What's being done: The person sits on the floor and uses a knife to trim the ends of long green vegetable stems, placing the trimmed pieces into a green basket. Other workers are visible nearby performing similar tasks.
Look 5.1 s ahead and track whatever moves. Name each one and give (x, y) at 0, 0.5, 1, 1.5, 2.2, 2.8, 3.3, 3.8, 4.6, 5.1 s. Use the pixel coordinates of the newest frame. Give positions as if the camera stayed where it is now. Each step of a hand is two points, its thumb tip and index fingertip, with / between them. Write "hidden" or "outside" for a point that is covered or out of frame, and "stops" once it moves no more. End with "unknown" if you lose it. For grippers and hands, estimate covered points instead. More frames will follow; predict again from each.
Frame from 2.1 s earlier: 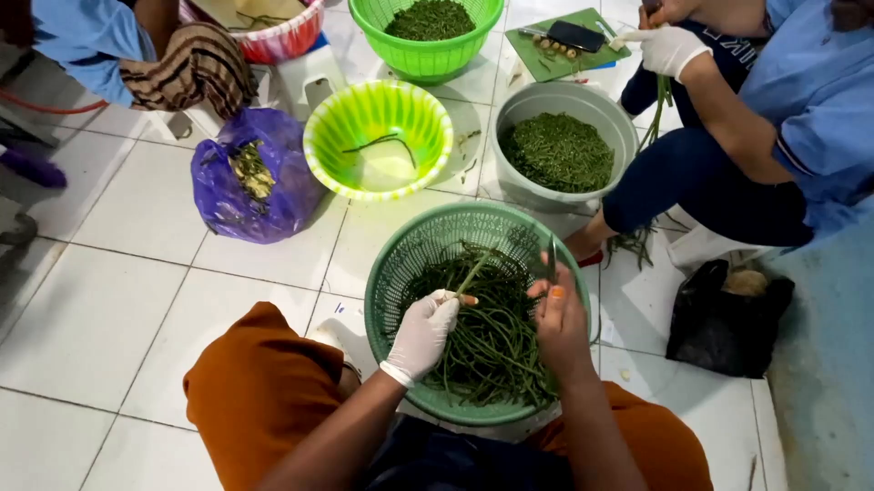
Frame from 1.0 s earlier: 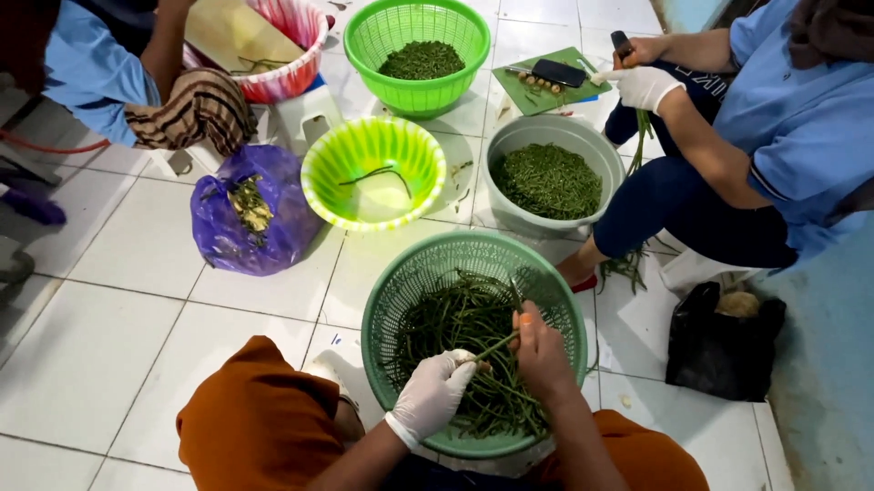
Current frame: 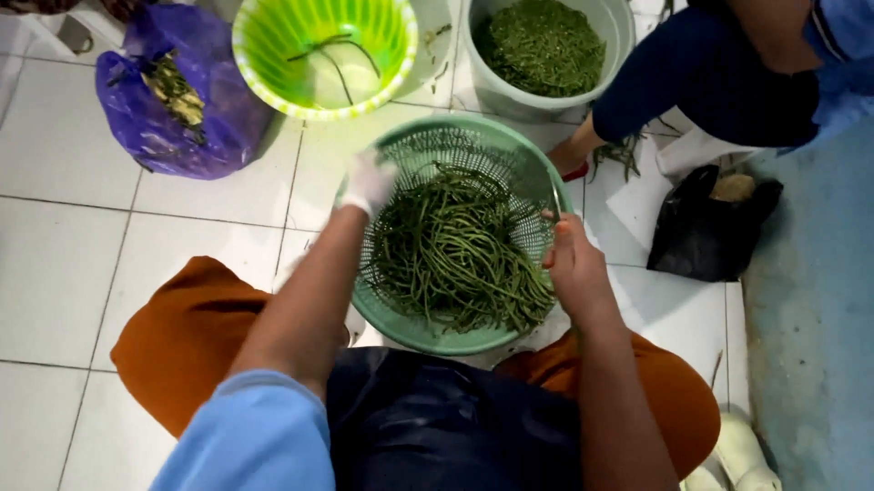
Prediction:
green-handled kitchen knife: (559, 211) (600, 254) (606, 280) (590, 262) (516, 249) (445, 237) (444, 218) (437, 297) (479, 245) (487, 242)
small bunch of long green beans: hidden hidden hidden (479, 225) (466, 215) (426, 236) (422, 229) (426, 239) (414, 238) (432, 249)
left hand: (405, 170)/(379, 154) (465, 284)/(463, 279) (496, 244)/(506, 229) (480, 251)/(492, 249) (454, 228)/(454, 234) (422, 245)/(418, 237) (395, 235)/(436, 260) (413, 234)/(433, 221) (422, 242)/(429, 231) (446, 255)/(447, 253)
right hand: (560, 217)/(543, 225) (597, 258)/(596, 245) (603, 285)/(607, 274) (585, 275)/(586, 264) (476, 236)/(474, 211) (437, 254)/(428, 231) (442, 223)/(456, 241) (426, 302)/(424, 295) (446, 234)/(442, 222) (452, 232)/(453, 226)

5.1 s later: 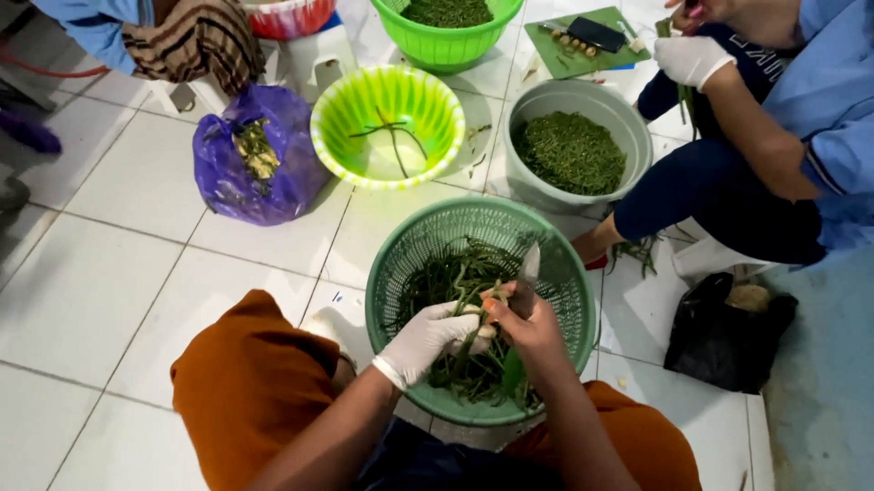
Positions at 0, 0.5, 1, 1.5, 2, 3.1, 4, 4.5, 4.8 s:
green-handled kitchen knife: (522, 311) (511, 304) (495, 298) (508, 311) (545, 310) (544, 317) (544, 314) (551, 308) (527, 306)
small bunch of long green beans: (471, 311) (465, 300) (467, 307) (460, 294) (486, 326) (497, 325) (497, 304) stops
left hand: (484, 318)/(484, 317) (475, 312)/(475, 312) (483, 328)/(480, 331) (482, 330)/(474, 329) (460, 288)/(478, 289) (500, 351)/(500, 363) (492, 312)/(500, 323) (489, 312)/(494, 328) (487, 312)/(492, 329)
right hand: (492, 297)/(492, 293) (514, 301)/(486, 280) (500, 296)/(500, 282) (481, 317)/(472, 316) (518, 288)/(510, 297) (517, 300)/(504, 296) (525, 293)/(503, 293) (549, 281)/(515, 280) (540, 297)/(506, 285)

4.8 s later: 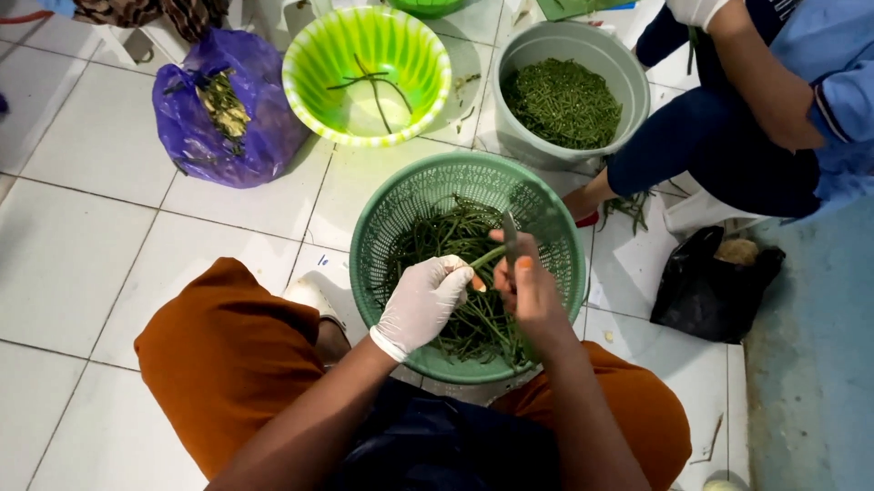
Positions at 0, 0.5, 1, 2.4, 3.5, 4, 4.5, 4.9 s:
green-handled kitchen knife: (513, 266) (525, 265) (541, 236) (595, 297) (511, 286) (509, 247) (478, 215) (469, 214)
small bunch of long green beans: (485, 259) (474, 251) (384, 61) (370, 90) stops
bunch of several long green beans: hidden hidden hidden (446, 285) (451, 240) (431, 245) (425, 200) (434, 204)
left hand: (472, 273)/(477, 290) (461, 258)/(461, 263) outside (450, 304)/(458, 304) (455, 259)/(457, 263) (437, 266)/(440, 269) (427, 224)/(428, 226) (438, 229)/(438, 231)
right hand: (528, 256)/(491, 243) (532, 250)/(509, 264) (548, 251)/(532, 254) (591, 293)/(585, 301) (475, 279)/(477, 265) (476, 236)/(478, 235) (487, 186)/(453, 195) (479, 200)/(456, 215)

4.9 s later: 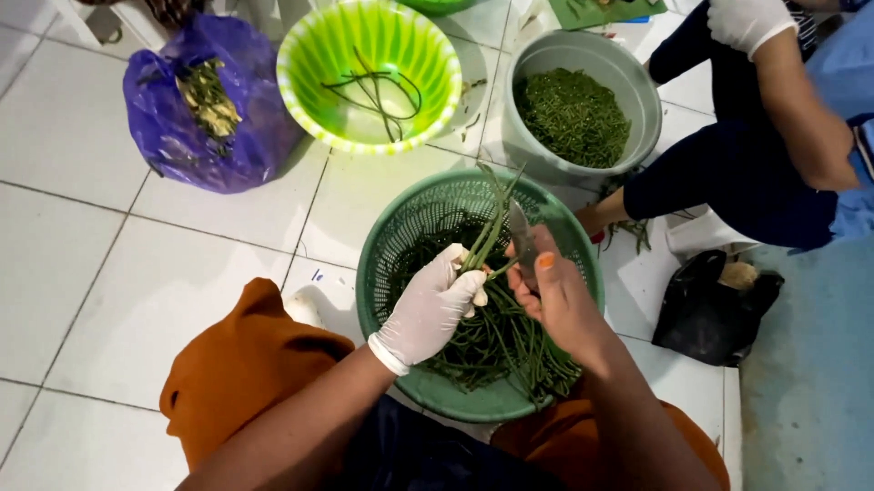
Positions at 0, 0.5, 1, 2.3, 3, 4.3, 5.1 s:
green-handled kitchen knife: (527, 262) (544, 245) (540, 265) (526, 273) (542, 269) (543, 263) (510, 253)
bunch of several long green beans: (483, 245) (488, 252) (497, 264) (478, 249) (487, 262) (487, 260) (485, 271)
left hand: (484, 272)/(483, 274) (478, 275)/(482, 281) (501, 303)/(502, 285) (464, 259)/(473, 285) (478, 273)/(488, 294) (479, 276)/(494, 296) (475, 286)/(478, 306)
right hand: (549, 252)/(505, 257) (566, 234)/(524, 259) (518, 234)/(496, 232) (488, 266)/(485, 230) (517, 239)/(496, 251) (511, 250)/(516, 247) (529, 249)/(488, 264)

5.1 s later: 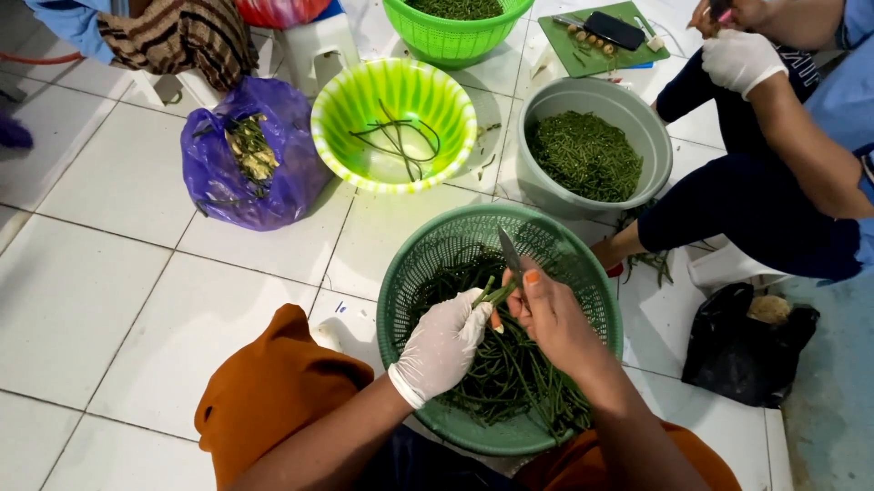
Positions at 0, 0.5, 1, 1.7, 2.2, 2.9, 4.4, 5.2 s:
green-handled kitchen knife: (519, 276) (513, 269) (549, 300) (532, 301) (554, 300) (417, 480) (524, 319) (528, 286)
bunch of several long green beans: (496, 293) (498, 295) (492, 286) (497, 297) (497, 295) (438, 338) (481, 284) (489, 284)
left hand: (486, 307)/(490, 327) (491, 312)/(496, 326) (485, 300)/(497, 324) (511, 321)/(511, 324) (477, 288)/(504, 311) (458, 268)/(481, 266) (483, 296)/(482, 297) (484, 294)/(471, 287)
right hand: (536, 271)/(499, 287) (529, 267)/(504, 286) (532, 261)/(515, 263) (488, 294)/(492, 292) (504, 296)/(503, 295) (417, 478)/(418, 467) (523, 269)/(496, 290) (525, 265)/(517, 316)

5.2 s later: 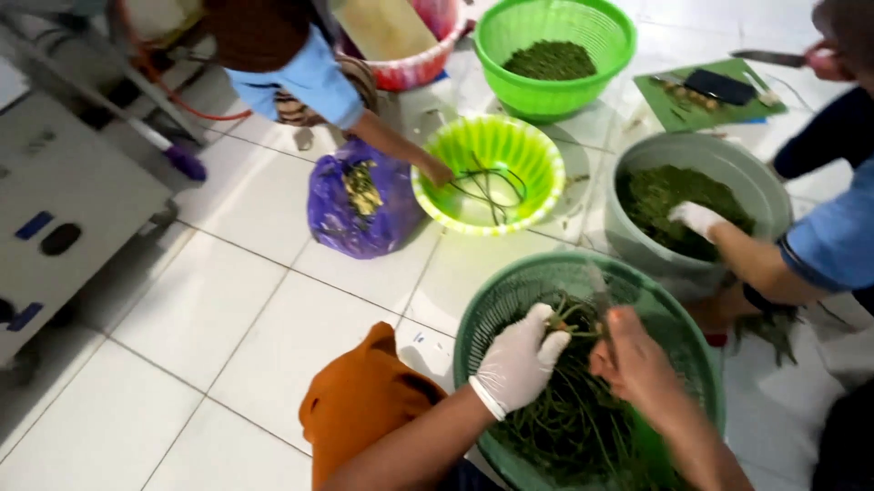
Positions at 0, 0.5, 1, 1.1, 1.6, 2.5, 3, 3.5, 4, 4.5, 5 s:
green-handled kitchen knife: (612, 334) (659, 345) (648, 351) (647, 353) (641, 364) (639, 350) (627, 354) (625, 354) (662, 359) (669, 362) (649, 364)
bunch of several long green beans: (571, 327) (554, 295) (558, 294) (567, 300) (561, 299) (562, 310) (565, 314) (565, 322) (563, 300) (568, 282) (563, 282)
left hand: (565, 336)/(553, 328) (533, 303)/(551, 310) (538, 306)/(549, 324) (543, 312)/(552, 332) (532, 304)/(540, 324) (535, 326)/(548, 321) (535, 329)/(548, 330) (544, 335)/(553, 342) (533, 315)/(543, 321) (522, 299)/(531, 314) (525, 301)/(531, 316)
right hand: (609, 313)/(598, 364) (670, 297)/(630, 296) (684, 290)/(615, 284) (681, 286)/(605, 287) (657, 287)/(593, 329) (652, 280)/(591, 293) (639, 288)/(577, 307) (639, 293)/(588, 315) (675, 288)/(619, 312) (693, 298)/(626, 299) (671, 299)/(608, 311)

